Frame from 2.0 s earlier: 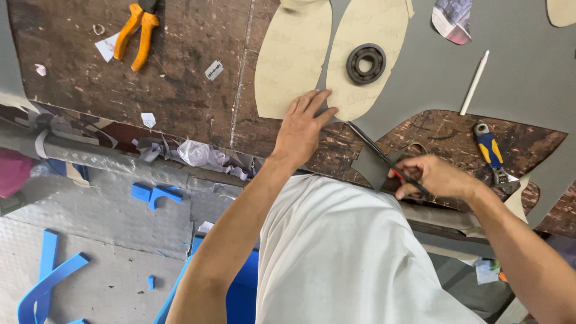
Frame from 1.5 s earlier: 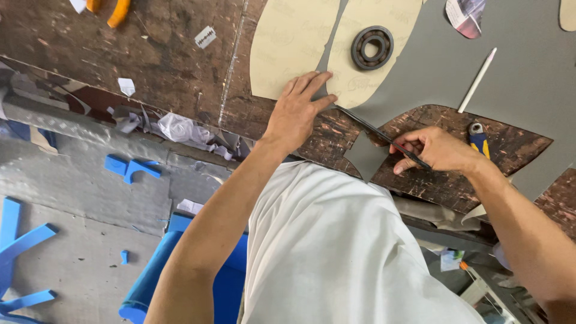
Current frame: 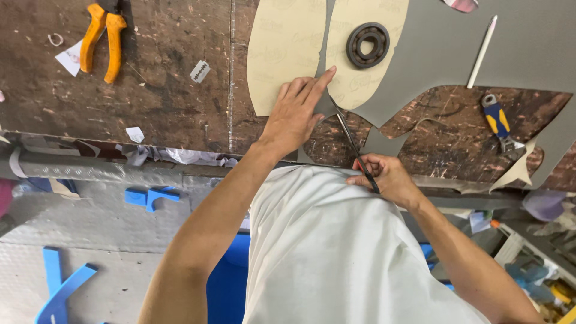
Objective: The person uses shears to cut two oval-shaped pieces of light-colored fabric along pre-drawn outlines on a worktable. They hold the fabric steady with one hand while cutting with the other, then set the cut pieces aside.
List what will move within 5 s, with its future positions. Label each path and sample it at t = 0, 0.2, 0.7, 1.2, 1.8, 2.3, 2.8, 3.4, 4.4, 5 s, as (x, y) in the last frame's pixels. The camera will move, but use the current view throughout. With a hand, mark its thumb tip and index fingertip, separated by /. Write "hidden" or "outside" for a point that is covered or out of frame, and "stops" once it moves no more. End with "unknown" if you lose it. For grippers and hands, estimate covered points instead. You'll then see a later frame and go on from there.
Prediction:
shears with red and black handles: (353, 144) (346, 145) (334, 132) (329, 120) (324, 102) (323, 93) (320, 77) (319, 53) (317, 16) outside
long gray and beige fabric offcut: outside outside outside outside outside outside outside (302, 26) outside outside
left hand: (320, 119)/(331, 69) (319, 120)/(333, 73) (319, 119)/(308, 59) (317, 122)/(309, 56) (308, 122)/(310, 55) (302, 120)/(313, 58) (285, 112)/(311, 74) (263, 77)/(282, 59) (216, 18)/(239, 5) outside
right hand: (349, 182)/(355, 172) (338, 179)/(344, 170) (320, 168)/(327, 161) (310, 154)/(318, 147) (301, 137)/(308, 130) (300, 124)/(308, 121) (292, 106)/(301, 105) (289, 81)/(296, 83) (278, 35)/(284, 42) (275, 9)/(279, 19)

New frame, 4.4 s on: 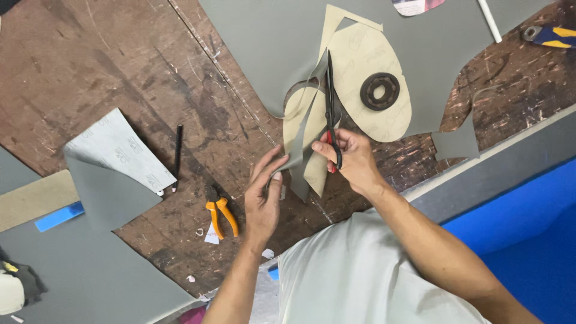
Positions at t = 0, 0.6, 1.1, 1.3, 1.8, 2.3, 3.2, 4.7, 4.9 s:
shears with red and black handles: (331, 112) (323, 104) (323, 107) (327, 106) (328, 99) (357, 146) (359, 164) (363, 168) (364, 169)
long gray and beige fabric offcut: (304, 121) (276, 119) (290, 91) (278, 107) (277, 119) stops
left hand: (279, 175)/(286, 157) (244, 161)/(248, 146) (322, 52)/(337, 5) (325, 44)/outside (317, 80)/(315, 15) (300, 71)/(320, 19) (396, 135)/(405, 132) stops
right hand: (316, 146)/(321, 144) (304, 135)/(308, 134) (307, 138)/(310, 136) (310, 138)/(313, 137) (309, 130)/(316, 129) (342, 188)/(349, 176) (331, 168)/(331, 168) (334, 174)/(333, 178) (336, 177)/(335, 182)

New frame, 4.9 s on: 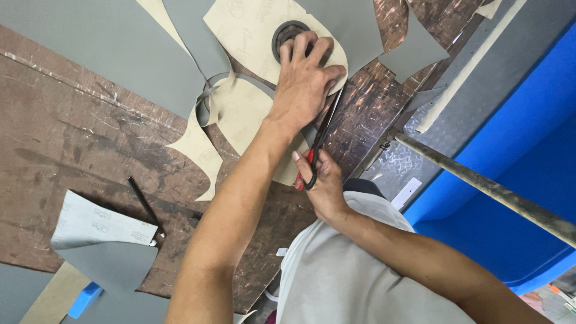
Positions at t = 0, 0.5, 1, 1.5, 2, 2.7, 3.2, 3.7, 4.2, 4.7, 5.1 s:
shears with red and black handles: (322, 133) (330, 133) (340, 131) (353, 128) (361, 119) (373, 96) (371, 79) (366, 63) (362, 49) (369, 28) (345, 69)
left hand: (335, 83)/(342, 74) (336, 83)/(343, 75) (334, 82)/(342, 68) (331, 80)/(340, 62) (326, 83)/(339, 56) (331, 84)/(316, 37) (331, 83)/(308, 36) (331, 83)/(299, 23) stops
right hand: (296, 156)/(300, 160) (305, 160)/(308, 161) (319, 162)/(324, 163) (337, 163)/(346, 160) (349, 157)/(359, 154) (372, 136)/(381, 126) (377, 121)/(383, 108) (374, 105)/(379, 92) (385, 93)/(387, 81) (401, 66)/(400, 54) (353, 106)/(355, 106)

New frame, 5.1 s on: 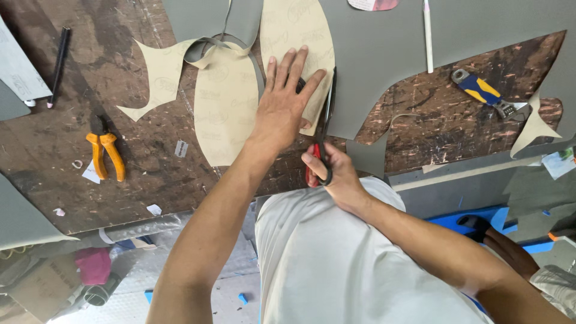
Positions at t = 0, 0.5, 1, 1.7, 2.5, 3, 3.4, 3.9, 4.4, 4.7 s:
shears with red and black handles: (323, 128) (331, 125) (341, 117) (345, 86) (348, 57) (368, 31) outside outside outside outside
left hand: (306, 126)/(323, 70) (307, 126)/(324, 70) (307, 127)/(319, 61) (306, 125)/(317, 54) (308, 120)/(315, 52) (307, 119)/(313, 51) (298, 112)/(311, 51) (297, 114)/(312, 53) (296, 113)/(310, 54) (278, 59)/(258, 16)
right hand: (305, 156)/(307, 157) (313, 156)/(319, 156) (324, 150)/(334, 148) (332, 129)/(344, 123) (341, 107)/(355, 94) (384, 78)/(383, 65) (415, 30)/(408, 6) (397, 30)/(390, 9) (377, 30)/(371, 10) (378, 13)/outside

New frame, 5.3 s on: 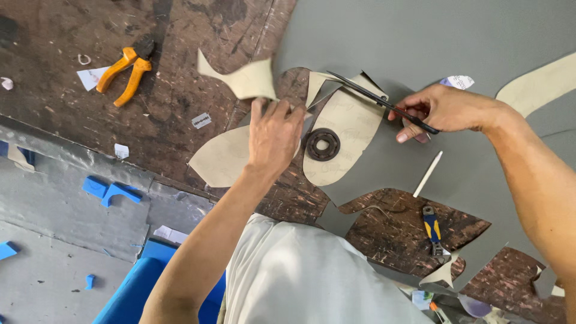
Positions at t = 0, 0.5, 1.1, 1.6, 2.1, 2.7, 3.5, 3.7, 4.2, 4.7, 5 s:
shears with red and black handles: (384, 103) (370, 99) (343, 91) (348, 78) (377, 68) stops
beige oval fabric piece: (227, 156) (227, 156) (227, 156) (227, 156) (248, 169) (242, 170) (224, 174) (231, 172) (239, 185) (378, 309) outside
beige oval fabric piece: (345, 129) (345, 129) (345, 129) (345, 129) (345, 129) (345, 129) (338, 122) (334, 110) (278, 156) (351, 240) (426, 271)
dark metal ball bearing: (322, 144) (322, 144) (322, 144) (322, 144) (324, 141) (385, 193) (384, 198) stops
long gray and beige fabric offcut: (261, 86) (263, 108) (255, 107) (149, 124) hidden hidden hidden hidden hidden hidden hidden
gray oval fabric piece: hidden hidden hidden (282, 109) (282, 109) (284, 112) (268, 136) (275, 133) hidden hidden hidden
left hand: (300, 119)/(300, 110) (289, 135)/(280, 130) (270, 135)/(264, 130) (128, 164)/(125, 159) (225, 160)/(216, 139) (249, 158)/(242, 140) (225, 169)/(224, 144) (228, 161)/(233, 141) (256, 184)/(259, 158) (371, 247)/(375, 224) (467, 298)/(468, 279)
right hand: (396, 142)/(393, 125) (384, 138)/(379, 122) (353, 127)/(352, 115) (347, 123)/(367, 104) (331, 153)/(338, 112) (369, 196)/(393, 186) (319, 140)/(333, 128) (299, 159)/(310, 153) (298, 195)/(297, 180) (374, 297)/(370, 269) outside/(448, 312)

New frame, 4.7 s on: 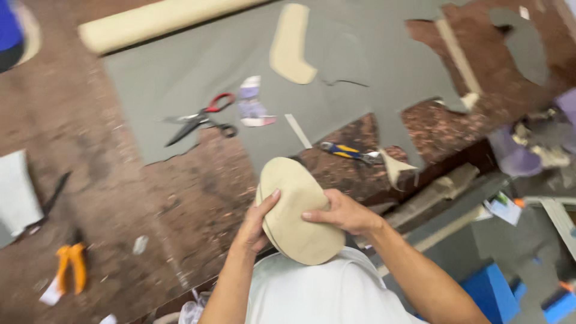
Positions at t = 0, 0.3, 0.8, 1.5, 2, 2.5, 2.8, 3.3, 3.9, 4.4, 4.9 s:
beige oval fabric piece: (290, 214) (416, 154) (468, 121) outside hidden hidden hidden hidden hidden hidden hidden
beige oval fabric piece: (301, 211) (384, 170) (429, 146) outside hidden hidden hidden hidden hidden hidden hidden
rounded gray and beige fabric piece: (347, 59) (347, 59) (347, 59) (347, 59) (347, 59) (347, 59) (347, 59) (347, 61) (416, 41) (405, 60) (413, 74)
left hand: (277, 194)/(282, 183) (368, 157)/(365, 149) (387, 128)/(380, 117) (381, 131)/(364, 131) (418, 142)/(408, 139) (383, 157)/(374, 152) (338, 129)/(332, 121) (380, 72)/(362, 51) (422, 49)/(411, 49) (429, 67)/(406, 54) (429, 84)/(422, 51)
right hand: (306, 216)/(299, 207) (408, 183)/(389, 179) (469, 135)/(450, 124) outside outside (480, 14)/(471, 13) (433, 84)/(424, 83) (448, 133)/(438, 130) (489, 102)/(480, 101) (470, 47)/(460, 46) (460, 61)/(452, 62)

